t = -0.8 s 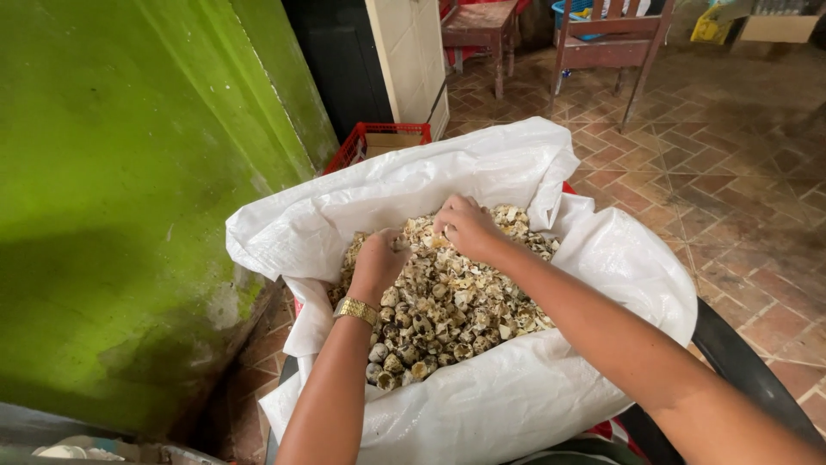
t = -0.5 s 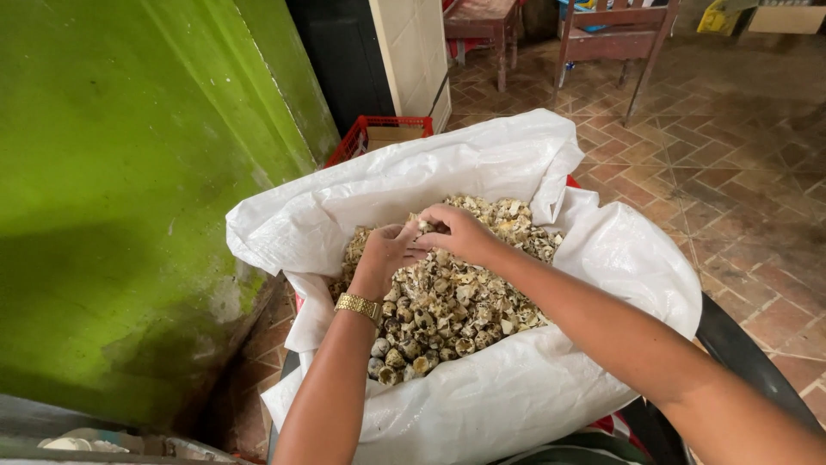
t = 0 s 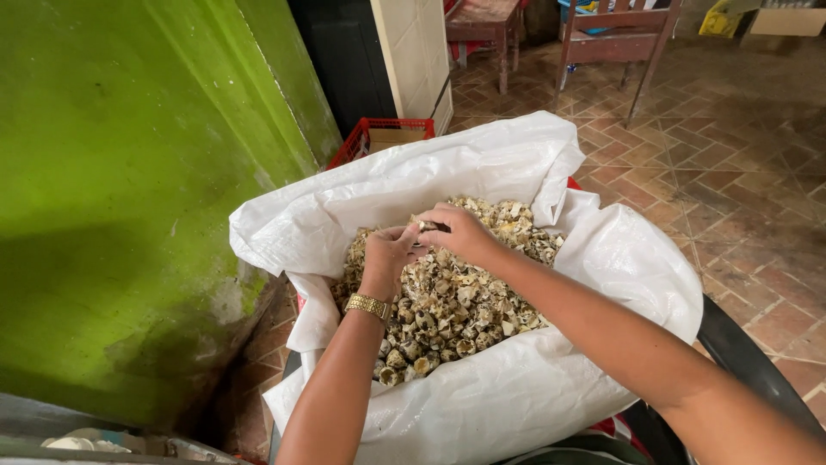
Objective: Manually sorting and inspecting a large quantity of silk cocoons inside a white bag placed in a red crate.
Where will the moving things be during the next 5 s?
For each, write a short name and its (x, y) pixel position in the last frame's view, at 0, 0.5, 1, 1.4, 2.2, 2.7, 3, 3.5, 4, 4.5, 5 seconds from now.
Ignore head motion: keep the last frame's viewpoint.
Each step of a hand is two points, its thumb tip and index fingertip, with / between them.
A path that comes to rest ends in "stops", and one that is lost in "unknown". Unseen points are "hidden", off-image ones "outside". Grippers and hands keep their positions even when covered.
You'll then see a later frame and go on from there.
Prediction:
left hand: (416, 223)/(418, 230) (412, 224)/(412, 231) (415, 216)/(413, 215) (424, 217)/(421, 213) (406, 214)/(416, 222) (426, 224)/(432, 225) (413, 217)/(428, 226) (424, 225)/(430, 212) (427, 224)/(428, 220) (433, 228)/(430, 227) (423, 213)/(432, 246)
right hand: (421, 242)/(421, 226) (429, 226)/(430, 217) (421, 232)/(422, 213) (423, 228)/(425, 218) (414, 230)/(413, 211) (430, 210)/(430, 221) (417, 224)/(417, 210) (433, 214)/(430, 220) (426, 216)/(414, 222) (437, 206)/(440, 223) (418, 225)/(412, 209)

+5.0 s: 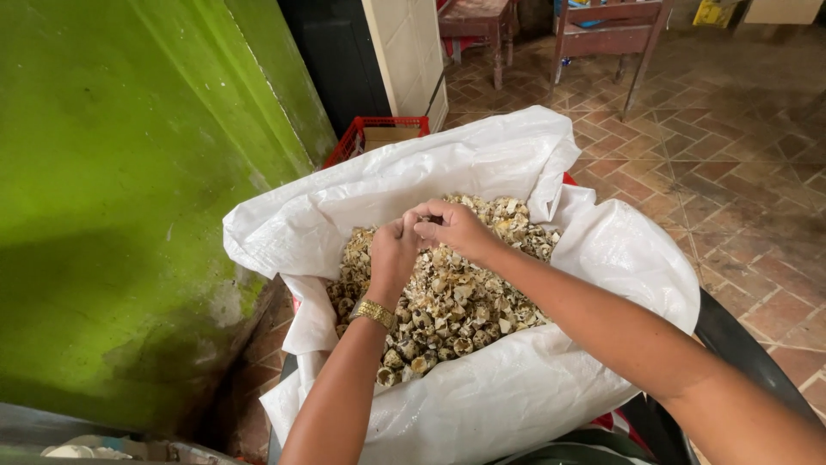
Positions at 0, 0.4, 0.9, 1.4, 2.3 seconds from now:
left hand: (415, 214)/(426, 247) (414, 222)/(422, 245) (428, 233)/(425, 241) (408, 211)/(423, 245) (409, 248)/(396, 261)
right hand: (410, 227)/(403, 211) (420, 223)/(414, 218) (429, 219)/(420, 212) (420, 222)/(418, 217) (442, 194)/(442, 216)

